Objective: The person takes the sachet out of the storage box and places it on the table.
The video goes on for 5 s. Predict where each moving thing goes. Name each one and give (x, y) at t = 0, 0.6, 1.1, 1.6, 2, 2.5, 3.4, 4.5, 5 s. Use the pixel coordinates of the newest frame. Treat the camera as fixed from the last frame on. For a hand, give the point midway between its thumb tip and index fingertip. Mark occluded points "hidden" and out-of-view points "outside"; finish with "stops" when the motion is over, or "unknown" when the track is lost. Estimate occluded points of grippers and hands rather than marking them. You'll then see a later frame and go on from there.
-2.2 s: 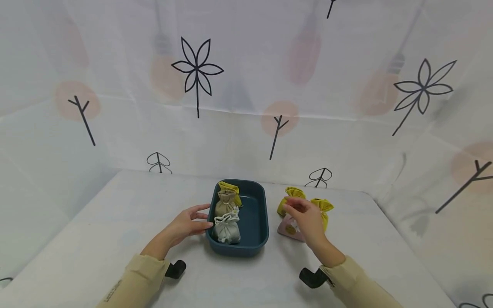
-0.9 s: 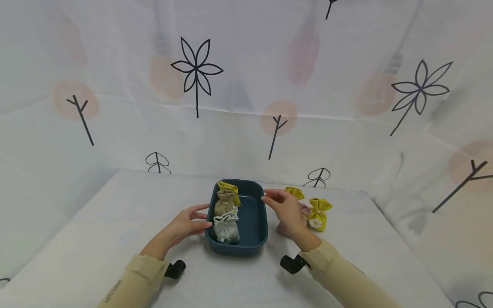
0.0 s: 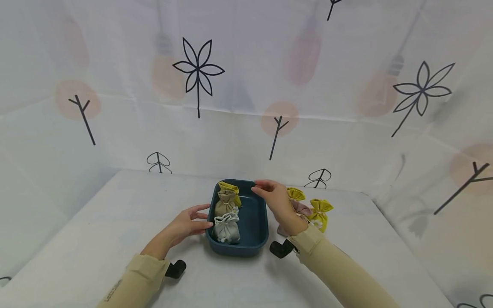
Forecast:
yellow drawstring sachet: (231, 190) (231, 190) (231, 190) (231, 190) (230, 189) (234, 191) (241, 193) (256, 200) (266, 210)
right hand: (261, 186) (252, 181) (245, 184) (242, 190) (239, 190) (243, 185) (253, 179) (272, 184) (285, 193)

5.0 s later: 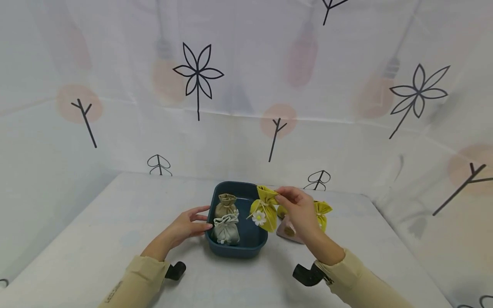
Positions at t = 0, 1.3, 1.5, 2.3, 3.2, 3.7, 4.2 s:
yellow drawstring sachet: (264, 210) (312, 241) (318, 240) (319, 234) stops
right hand: (283, 194) (332, 225) (338, 225) (338, 219) (340, 217) (336, 213) (327, 214)

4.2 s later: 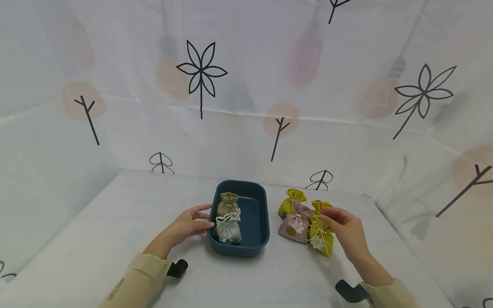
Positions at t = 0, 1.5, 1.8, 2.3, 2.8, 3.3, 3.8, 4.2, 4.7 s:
right hand: (330, 214) (291, 207) (284, 202) (273, 198) (260, 192) (249, 191) (241, 193) (235, 197) (236, 196)

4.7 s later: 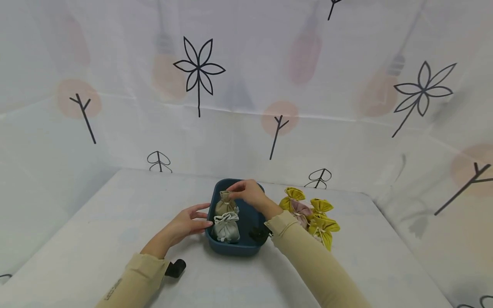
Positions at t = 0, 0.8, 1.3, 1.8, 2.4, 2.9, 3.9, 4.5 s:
tan drawstring sachet: (226, 204) (231, 199) (240, 197) (250, 202) (270, 211) (286, 224) (295, 241) (293, 243)
right hand: (235, 195) (242, 182) (254, 178) (265, 181) (289, 192) (304, 206) (312, 223) (311, 221)

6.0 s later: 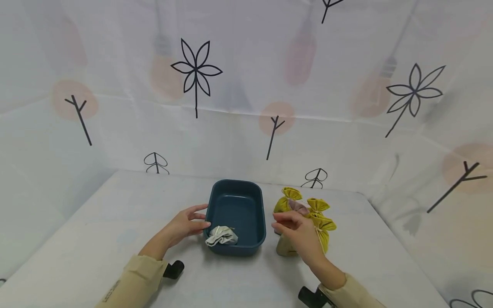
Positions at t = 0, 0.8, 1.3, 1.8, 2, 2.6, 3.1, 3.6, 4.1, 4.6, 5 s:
pale grey drawstring sachet: (223, 236) (223, 236) (223, 236) (223, 236) (223, 236) (220, 235) (224, 232) (227, 231) (231, 228) (241, 231) (250, 235)
right hand: (280, 221) (253, 224) (238, 228) (231, 235) (228, 237) (227, 234) (232, 221) (239, 216) (245, 211) (257, 212) (269, 216)

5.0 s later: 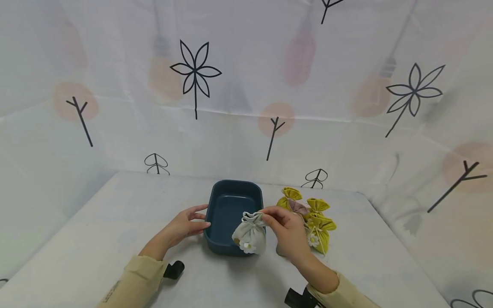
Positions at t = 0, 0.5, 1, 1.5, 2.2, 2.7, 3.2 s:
pale grey drawstring sachet: (250, 235) (271, 240) (293, 247) (311, 256) (324, 259) (322, 256) (322, 255)
right hand: (268, 216) (289, 221) (313, 229) (333, 236) (346, 239) (341, 235) (341, 232)

